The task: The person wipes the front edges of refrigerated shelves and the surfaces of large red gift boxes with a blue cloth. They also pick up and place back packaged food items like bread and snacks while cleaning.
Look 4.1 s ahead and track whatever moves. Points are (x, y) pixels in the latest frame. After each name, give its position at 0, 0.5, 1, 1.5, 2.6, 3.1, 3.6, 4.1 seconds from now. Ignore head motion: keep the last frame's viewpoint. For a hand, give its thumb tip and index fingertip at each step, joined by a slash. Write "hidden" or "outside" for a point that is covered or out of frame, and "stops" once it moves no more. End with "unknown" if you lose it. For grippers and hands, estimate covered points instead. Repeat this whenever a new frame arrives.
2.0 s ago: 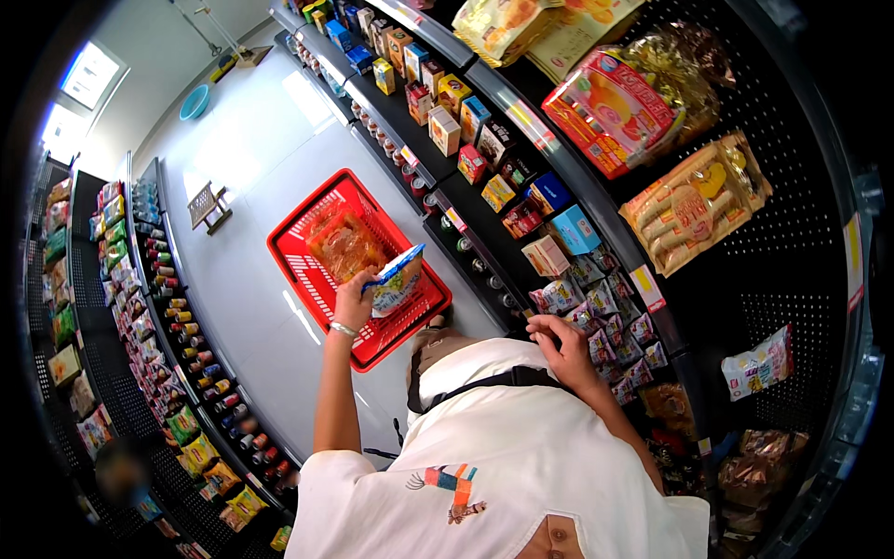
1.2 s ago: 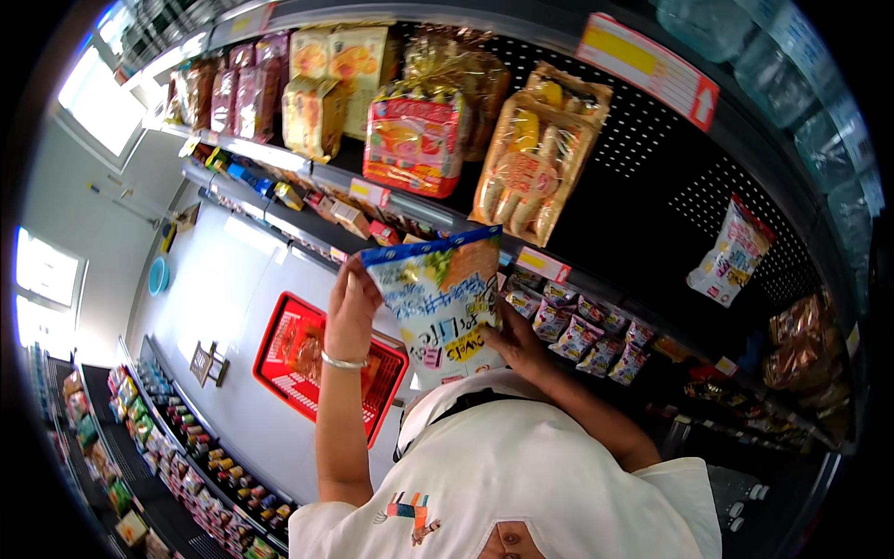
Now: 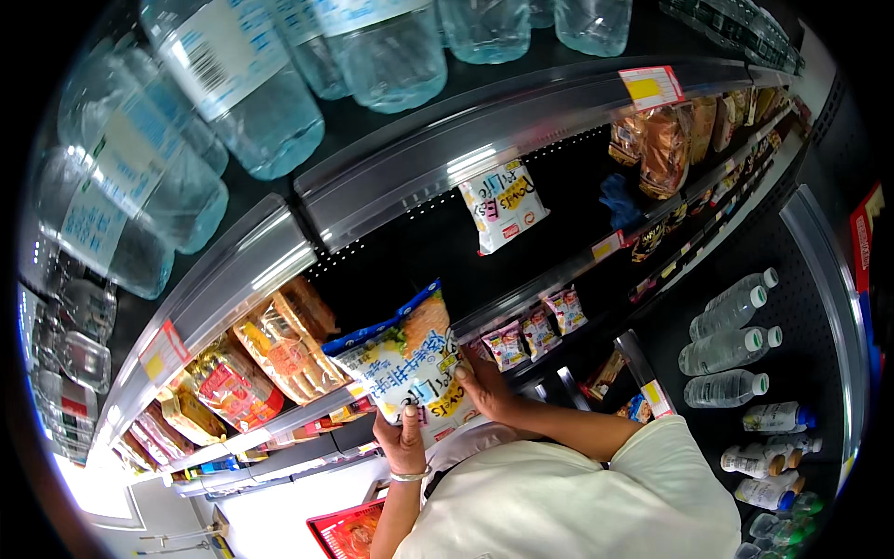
white snack bag with blue top edge: (411, 368) (488, 301) (508, 240) (512, 226) (520, 231) stops
left hand: (410, 408)/(403, 395) (485, 334)/(477, 327) (501, 263)/(495, 260) (492, 246)/(493, 257) (490, 298)/(491, 277) (413, 435)/(413, 427) (423, 523)/(419, 523) (405, 538)/(402, 549)
right hand: (457, 371)/(446, 346) (542, 309)/(524, 294) (557, 238)/(544, 230) (549, 202)/(540, 197) (572, 205)/(565, 195) (446, 371)/(436, 371) (411, 455)/(402, 455) (400, 477)/(390, 476)

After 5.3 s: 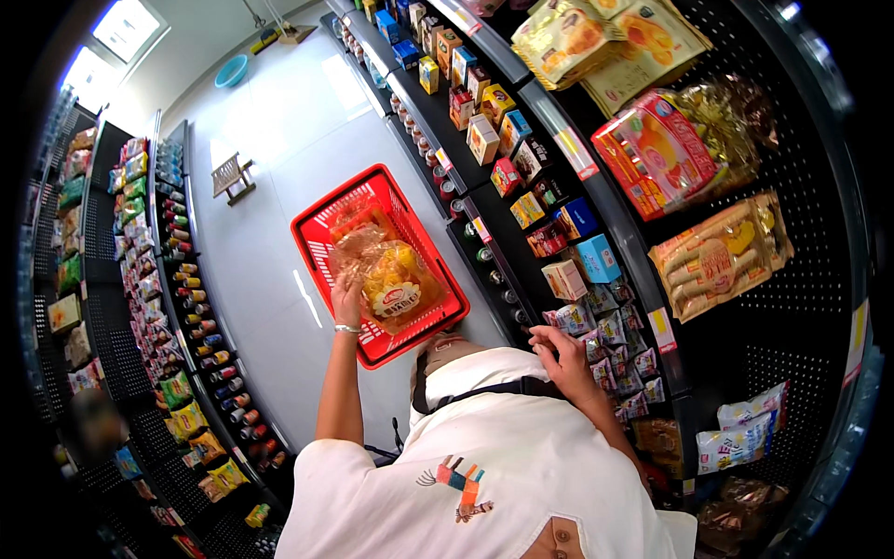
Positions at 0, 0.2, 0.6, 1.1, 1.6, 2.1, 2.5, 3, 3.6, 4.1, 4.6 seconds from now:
clear and yellow bag of bread rolls: (391, 282) (414, 277) (559, 308) (689, 369) (732, 352) (725, 342) (724, 347) (730, 340) (752, 354) stops
left hand: (357, 277)/(361, 269) (360, 257)/(369, 246) (533, 249)/(543, 239) (661, 374)/(674, 317) (720, 348)/(727, 322) (727, 320)/(728, 304) (730, 313)/(728, 298) (709, 320)/(711, 299) (649, 348)/(651, 323) (546, 282)/(585, 299) (375, 254)/(372, 253)
right hand: (540, 346)/(537, 331) (539, 348)/(549, 314) (561, 365)/(593, 311) (667, 409)/(677, 381) (730, 379)/(738, 371) (736, 360)/(740, 355) (739, 372)/(746, 363) (740, 371)/(742, 361) (716, 400)/(749, 360) (550, 315)/(551, 277) (560, 359)/(566, 346)

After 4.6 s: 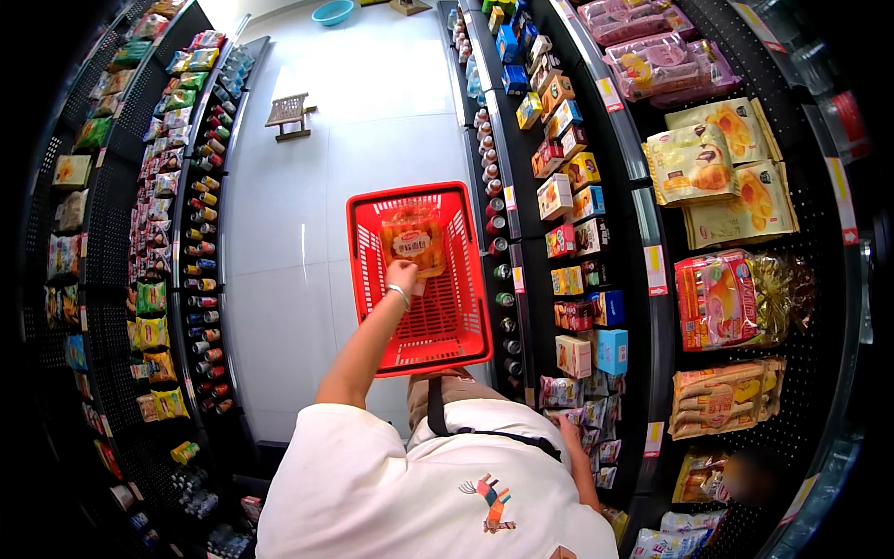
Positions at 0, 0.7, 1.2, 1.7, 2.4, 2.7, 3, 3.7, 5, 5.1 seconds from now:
clear and yellow bag of bread rolls: (412, 243) (412, 248) (424, 262) (439, 287) (618, 422) (646, 464) (683, 493) (691, 482) stops
left hand: (416, 264)/(412, 262) (394, 244)/(375, 227) (409, 276)/(398, 262) (408, 274)/(400, 257) (609, 369)/(612, 338) (622, 463)/(632, 425) (671, 475)/(685, 447) (686, 461)/(689, 442) stops
right hand: (546, 425)/(554, 415) (550, 468)/(554, 463) (550, 448)/(554, 441) (547, 429)/(552, 421) (612, 443)/(623, 421) (627, 482)/(637, 461) (662, 510)/(671, 497) (674, 498)/(681, 498) stops

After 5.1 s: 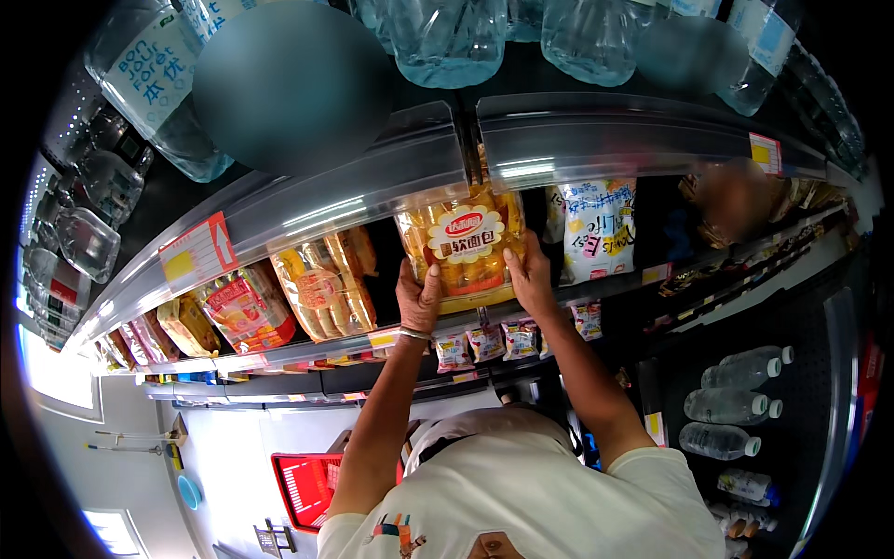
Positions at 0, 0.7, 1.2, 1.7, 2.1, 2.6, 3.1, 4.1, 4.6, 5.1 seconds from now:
blue cleaning cloth: (678, 235) (678, 235) (678, 235) (678, 235) (670, 222) (656, 240) (572, 382) (548, 494) (576, 500) (609, 521)
left hand: (434, 265)/(425, 247) (414, 261)/(421, 252) (465, 281)/(438, 246) (478, 266)/(463, 223) (481, 277)/(462, 239) (432, 416)/(424, 397) (412, 501)/(397, 495) (449, 450)/(440, 438) (464, 454)/(450, 437) (601, 464)/(608, 449)
right hand: (505, 248)/(514, 225) (508, 247)/(517, 224) (576, 282)/(593, 251) (670, 246)/(688, 233) (660, 239)/(670, 219) (662, 245)/(660, 226) (592, 357)/(577, 358) (558, 476)/(549, 474) (587, 487)/(581, 479) (619, 511)/(609, 502)

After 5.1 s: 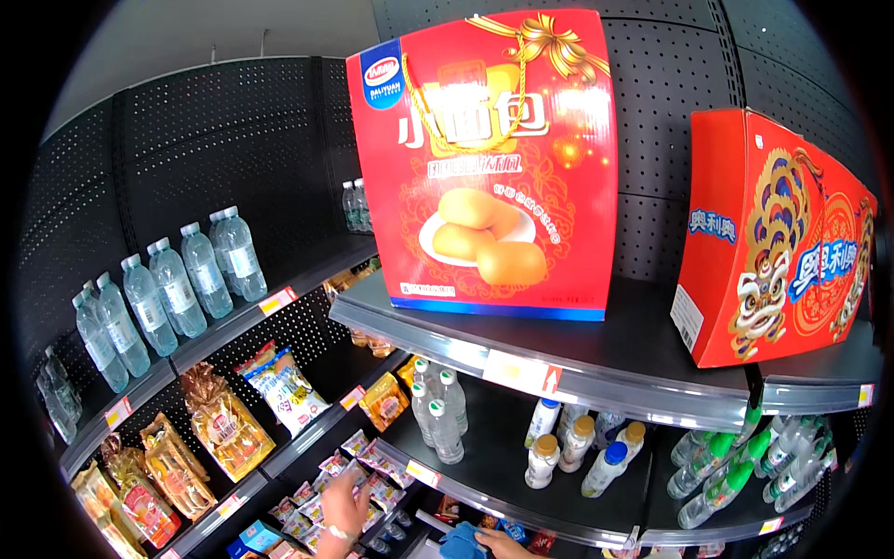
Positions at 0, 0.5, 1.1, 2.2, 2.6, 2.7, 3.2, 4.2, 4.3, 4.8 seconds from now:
blue cleaning cloth: (464, 542) (492, 511) (552, 543) (546, 96) (503, 79) (491, 53) (464, 59) (544, 68) (572, 56) (557, 161)
left hand: (363, 496)/(356, 484) (403, 26)/(396, 20) (438, 32)/(430, 35) (439, 35)/(423, 37) (432, 33)/(423, 39) (429, 33)/(424, 39) (423, 30)/(426, 32) (441, 38)/(428, 34) stops
right hand: (471, 533)/(456, 534) (516, 527)/(502, 522) (598, 548)/(588, 531) (549, 156)/(541, 96) (519, 132)/(492, 78) (498, 103)/(477, 51) (453, 104)/(437, 56) (550, 116)/(530, 60) (566, 105)/(556, 49) (572, 229)/(561, 165)

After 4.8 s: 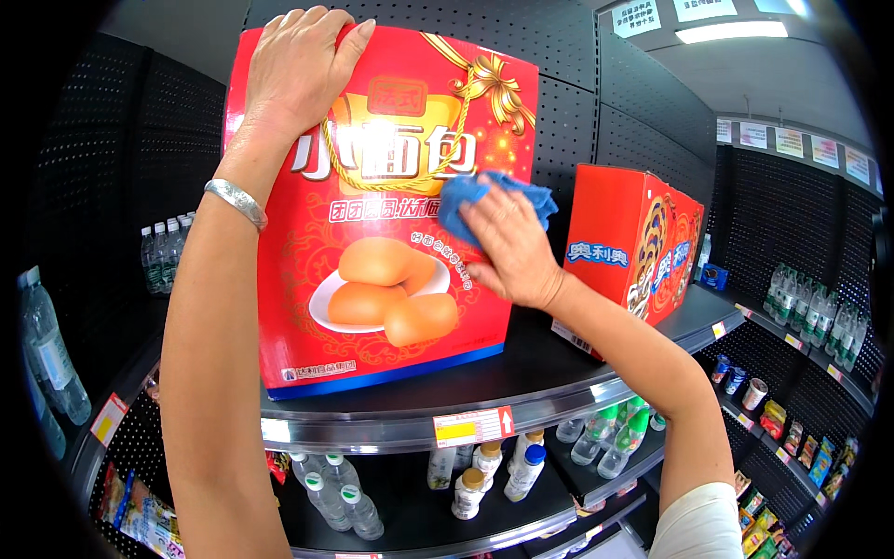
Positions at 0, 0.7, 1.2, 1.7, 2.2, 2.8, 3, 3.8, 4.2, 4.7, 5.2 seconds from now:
blue cleaning cloth: (493, 207) (414, 275) (365, 149) (295, 346) (313, 61) (431, 83) (449, 89) (319, 62) (432, 110) (443, 278) (426, 342)
left hand: (365, 40)/(340, 25) (363, 37)/(340, 24) (368, 16)/(350, 37) (375, 15)/(349, 36) outside/(340, 23) outside/(342, 31) outside/(341, 30) outside/(342, 31) outside/(337, 23) (323, 14)/outside outside/(330, 9)
right hand: (466, 272)/(464, 207) (432, 310)/(387, 292) (355, 206)/(330, 150) (325, 385)/(275, 375) (254, 122)/(255, 59) (377, 124)/(400, 58) (390, 127)/(422, 64) (270, 110)/(288, 42) (393, 139)/(411, 66) (454, 322)/(421, 283) (457, 367)/(417, 371)

